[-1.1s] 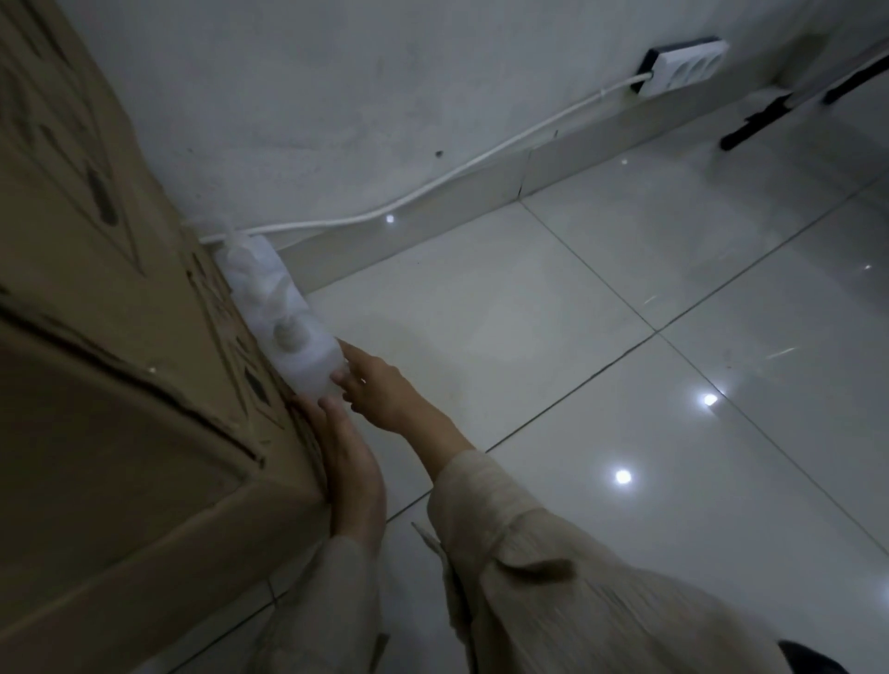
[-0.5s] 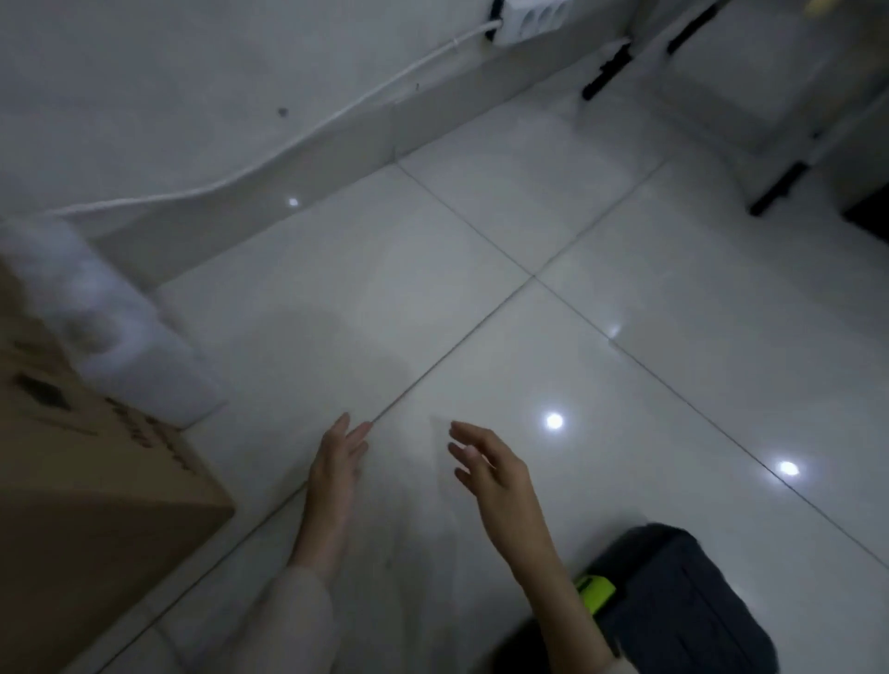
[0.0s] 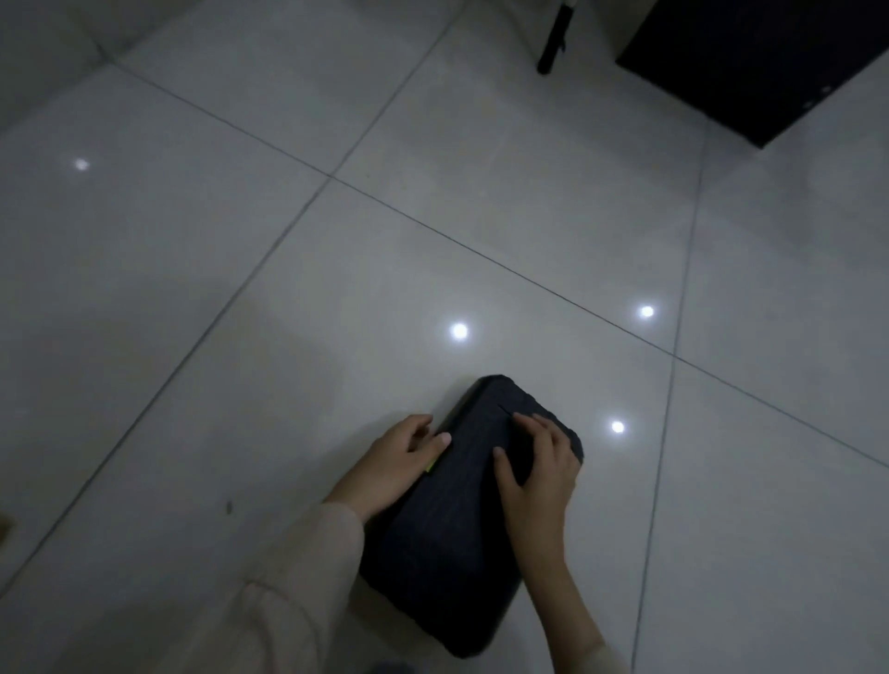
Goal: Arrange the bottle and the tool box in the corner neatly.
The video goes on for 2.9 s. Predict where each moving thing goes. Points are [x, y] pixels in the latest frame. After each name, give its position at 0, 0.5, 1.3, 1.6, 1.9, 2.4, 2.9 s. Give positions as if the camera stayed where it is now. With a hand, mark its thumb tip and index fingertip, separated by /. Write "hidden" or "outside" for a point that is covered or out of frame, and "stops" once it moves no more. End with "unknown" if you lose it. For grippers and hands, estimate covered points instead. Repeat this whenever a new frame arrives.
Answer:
black tool box with green latch: [469, 511] [461, 478] [66, 305] outside outside outside outside
left hand: [451, 438]/[438, 419] [442, 423]/[403, 401] [30, 306]/[26, 320] [68, 350]/outside outside [56, 381]/outside outside
right hand: [496, 453]/[511, 419] [465, 432]/[516, 391] [185, 399]/[169, 299] [154, 349]/[81, 275] [63, 310]/outside [62, 382]/outside [92, 381]/[7, 316]

